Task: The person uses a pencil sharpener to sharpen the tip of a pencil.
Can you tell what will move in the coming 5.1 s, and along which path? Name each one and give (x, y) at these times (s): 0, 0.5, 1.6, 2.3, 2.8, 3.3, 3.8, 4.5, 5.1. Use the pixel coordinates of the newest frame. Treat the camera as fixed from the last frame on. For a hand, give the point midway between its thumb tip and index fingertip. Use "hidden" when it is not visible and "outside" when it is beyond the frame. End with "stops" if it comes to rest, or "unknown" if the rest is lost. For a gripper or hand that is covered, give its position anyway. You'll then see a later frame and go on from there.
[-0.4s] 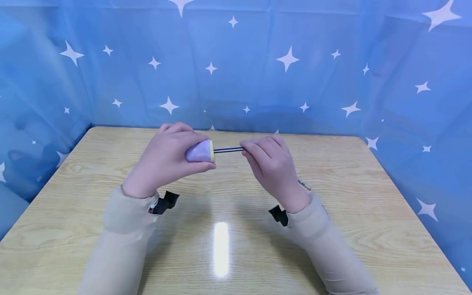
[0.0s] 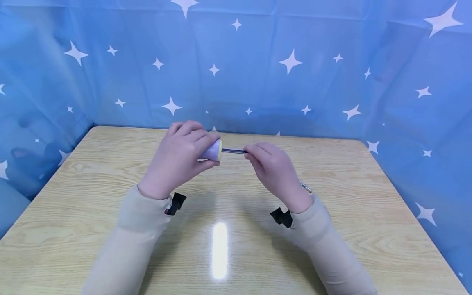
purple pencil sharpener with yellow top: (210, 150) (219, 149) (229, 152) (219, 148) (217, 153) (223, 146) (201, 134) (203, 134) (199, 136)
dark blue striped pencil: (250, 153) (258, 149) (265, 157) (257, 153) (257, 150) (259, 154) (260, 144) (265, 142) (273, 152)
left hand: (224, 151) (232, 147) (237, 145) (228, 145) (231, 155) (232, 141) (210, 128) (218, 134) (213, 136)
right hand: (250, 154) (257, 150) (256, 155) (252, 154) (254, 151) (254, 155) (268, 148) (271, 145) (276, 156)

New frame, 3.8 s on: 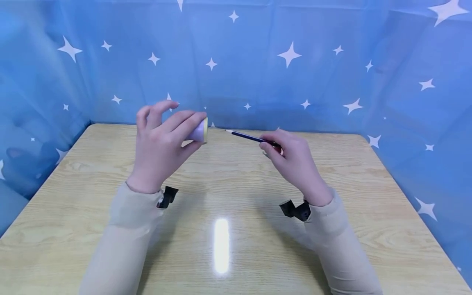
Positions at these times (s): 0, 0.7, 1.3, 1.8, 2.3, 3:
purple pencil sharpener with yellow top: (197, 130) (199, 131) (196, 132) (202, 149) (202, 157) (201, 164)
dark blue striped pencil: (258, 140) (263, 138) (272, 148) (270, 166) (270, 167) (270, 171)
left hand: (206, 124) (214, 130) (210, 132) (213, 148) (213, 155) (211, 164)
right hand: (266, 143) (269, 140) (275, 152) (272, 166) stops

